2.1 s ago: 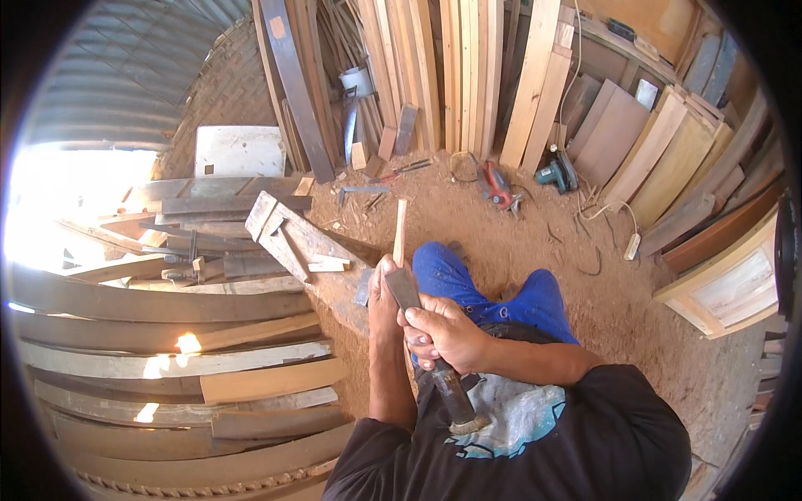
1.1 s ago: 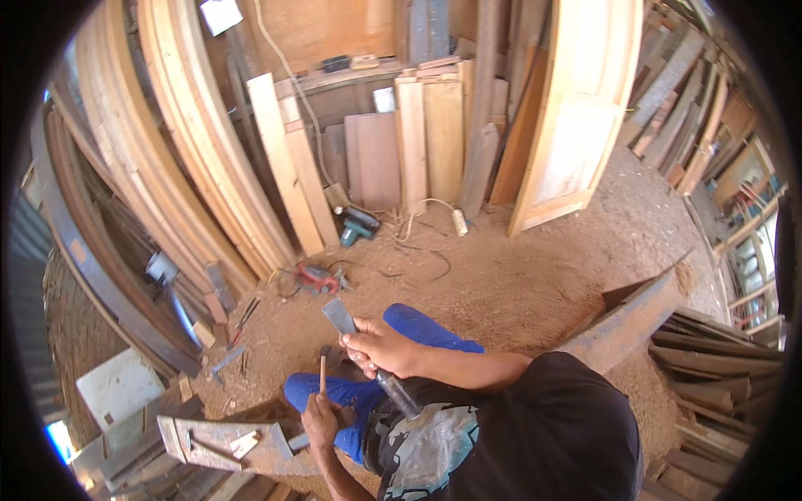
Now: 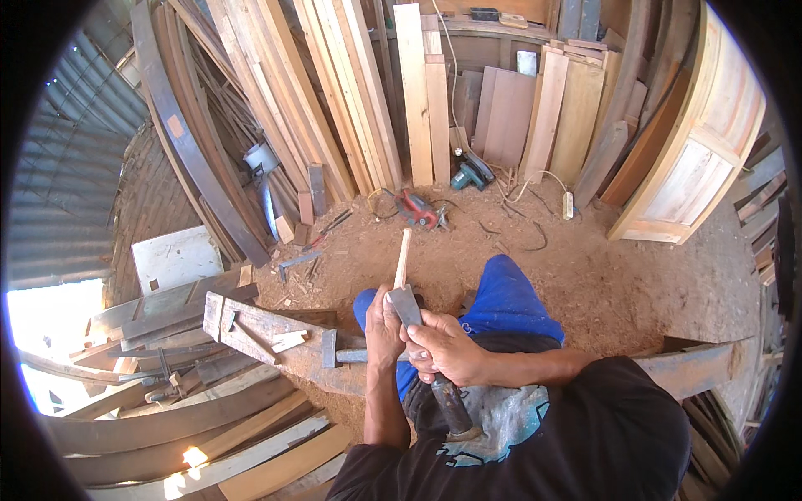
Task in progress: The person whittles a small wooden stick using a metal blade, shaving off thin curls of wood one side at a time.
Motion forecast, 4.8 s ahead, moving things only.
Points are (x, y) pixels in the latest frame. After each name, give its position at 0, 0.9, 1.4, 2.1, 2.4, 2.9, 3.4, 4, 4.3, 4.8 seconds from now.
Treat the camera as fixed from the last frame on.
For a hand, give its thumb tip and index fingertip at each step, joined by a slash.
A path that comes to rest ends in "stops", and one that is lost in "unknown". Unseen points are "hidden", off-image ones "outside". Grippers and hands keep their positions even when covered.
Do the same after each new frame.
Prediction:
thin wooden stick: (402, 263) (438, 281) (460, 200) (432, 229) (403, 258) (415, 310) (404, 251) (410, 321) (394, 266) (410, 305)
wide chisel with dark handle: (432, 363) (474, 320) (504, 299) (466, 297) (436, 349) (485, 302) (437, 344) (477, 300) (428, 343) (476, 297)
left hand: (388, 290)/(402, 297) (426, 301)/(437, 309) (450, 221)/(458, 229) (422, 252)/(437, 259) (392, 287)/(404, 291) (406, 328)/(422, 339) (388, 276)/(408, 292) (410, 334)/(427, 341) (378, 289)/(395, 288) (400, 322)/(422, 332)
right hand: (410, 328)/(407, 337) (466, 285)/(460, 298) (500, 256)/(494, 265) (462, 251)/(450, 258) (413, 312)/(410, 322) (478, 263)/(470, 272) (415, 315)/(411, 325) (469, 266)/(464, 277) (405, 308)/(399, 319) (456, 259)/(447, 264)

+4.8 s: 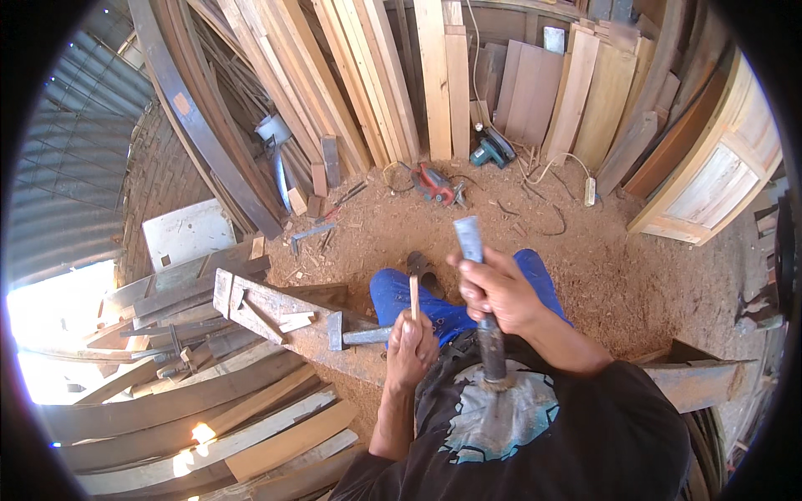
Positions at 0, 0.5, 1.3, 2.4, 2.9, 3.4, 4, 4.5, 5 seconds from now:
thin wooden stick: (415, 303) (456, 284) (467, 273) (470, 265) (467, 266) stops
wide chisel with dark handle: (484, 304) (490, 289) (502, 284) (501, 284) (500, 285) stops
left hand: (404, 321)/(426, 331) (444, 293)/(460, 306) (462, 279)/(474, 291) (463, 275)/(476, 282) (461, 276)/(473, 280) (459, 278)/(470, 281) stops
right hand: (465, 263)/(456, 266) (463, 268)/(464, 282) (480, 254)/(481, 267) (483, 255)/(481, 260) (482, 258)/(479, 263) (477, 257)/(474, 263) stops

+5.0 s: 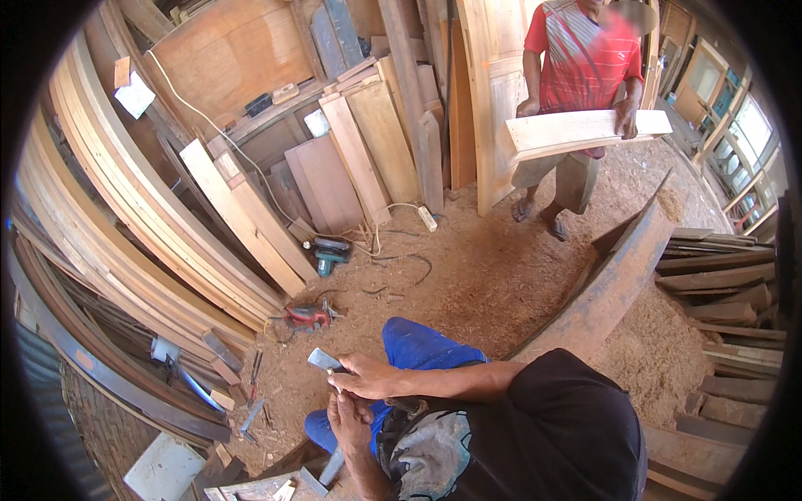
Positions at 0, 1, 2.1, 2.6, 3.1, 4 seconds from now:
thin wooden stick: (337, 386) (338, 381) (337, 384) (314, 367) (308, 368) (296, 371)
wide chisel with dark handle: (366, 383) (368, 380) (365, 382) (365, 386) (362, 415) (357, 429)
left hand: (339, 396)/(351, 392) (340, 391)/(353, 386) (339, 395)/(354, 393) (317, 381)/(336, 383) (346, 405)/(344, 399) (301, 391)/(311, 381)
right hand: (333, 380)/(340, 383) (334, 373)/(341, 376) (334, 378)/(339, 380) (339, 351)/(334, 357) (331, 393)/(331, 402) (326, 409)/(328, 414)

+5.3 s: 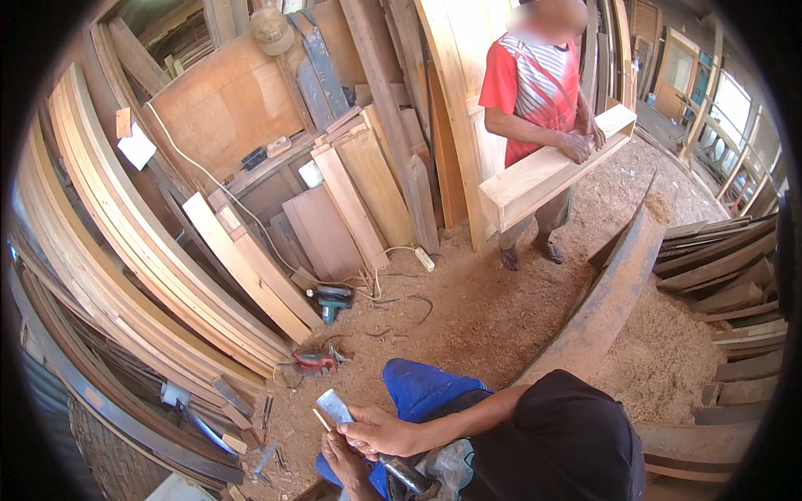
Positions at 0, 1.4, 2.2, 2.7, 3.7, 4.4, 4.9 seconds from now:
thin wooden stick: (323, 422) (326, 417) (323, 419) (325, 419) (337, 413) (340, 410) (332, 405)
wide chisel with dark handle: (373, 446) (375, 444) (373, 445) (373, 445) (366, 418) (368, 416) (371, 426)
left hand: (329, 435)/(343, 432) (329, 428)/(342, 426) (327, 431)/(343, 428) (329, 430)/(343, 428) (338, 426)/(358, 430) (341, 430)/(363, 432) (329, 427)/(352, 430)
right hand: (342, 427)/(342, 431) (341, 425)/(344, 430) (338, 428)/(341, 433) (340, 428)/(343, 432) (331, 407)/(337, 412) (334, 400)/(342, 408) (336, 411)/(344, 418)

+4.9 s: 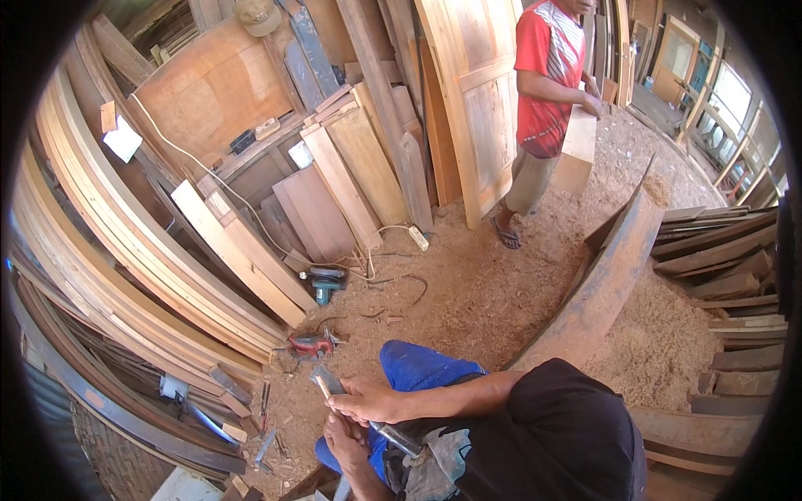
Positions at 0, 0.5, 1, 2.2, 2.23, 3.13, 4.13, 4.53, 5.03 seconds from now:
thin wooden stick: (327, 393) (304, 380) (302, 395) (348, 430) (338, 428) (305, 408) (322, 424) (284, 414) (310, 428)
wide chisel with dark handle: (367, 415) (359, 411) (370, 454) (365, 429) (362, 426) (356, 472) (353, 452) (351, 458) (364, 468)
left hand: (325, 416)/(348, 418) (308, 401)/(329, 406) (305, 425)/(327, 421) (350, 451)/(374, 451) (340, 447)/(364, 448) (302, 446)/(324, 438) (333, 453)/(349, 452) (290, 436)/(314, 430) (312, 453)/(335, 444)
right hand: (330, 400)/(339, 408) (329, 378)/(326, 387) (335, 439)/(339, 447) (339, 405)/(347, 414) (334, 405)/(342, 414) (318, 458)/(322, 464) (330, 431)/(336, 440) (314, 437)/(321, 445) (326, 456)/(336, 464)

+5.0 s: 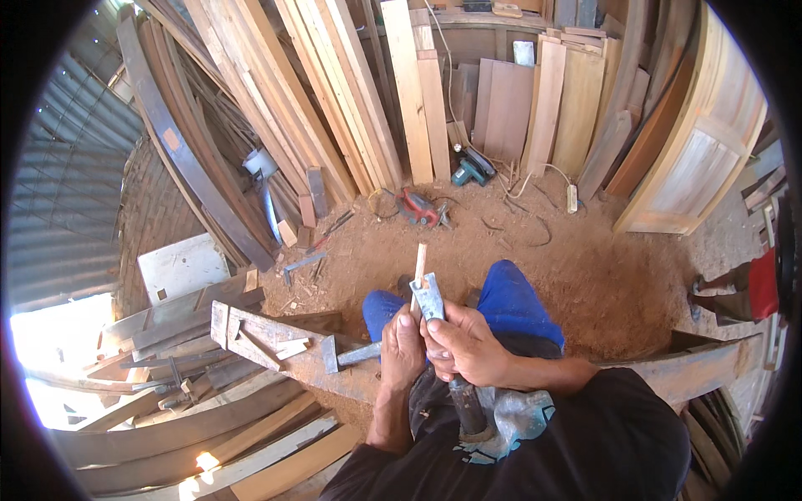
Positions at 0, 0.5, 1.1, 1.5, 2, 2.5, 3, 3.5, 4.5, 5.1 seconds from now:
thin wooden stick: (419, 278) (422, 320) (404, 252) (407, 255) (399, 281) (405, 270) (423, 296) (404, 279) (403, 285) (411, 314)
wide chisel with dark handle: (451, 357) (492, 292) (438, 339) (437, 356) (461, 309) (436, 347) (458, 284) (428, 353) (436, 356) (480, 288)
left hand: (403, 304)/(425, 310) (409, 337)/(433, 354) (391, 280)/(413, 289) (392, 289)/(412, 294) (389, 303)/(411, 315) (393, 298)/(405, 315) (415, 314)/(423, 319) (397, 302)/(407, 302) (399, 311)/(408, 312) (413, 331)/(412, 331)
right hand: (427, 320)/(424, 333) (480, 256)/(470, 257) (425, 293)/(417, 299) (415, 321)/(412, 332) (452, 266)/(446, 277) (420, 310)/(418, 321) (432, 266)/(433, 266) (407, 315)/(400, 324) (415, 321)/(410, 333) (467, 254)/(464, 260)

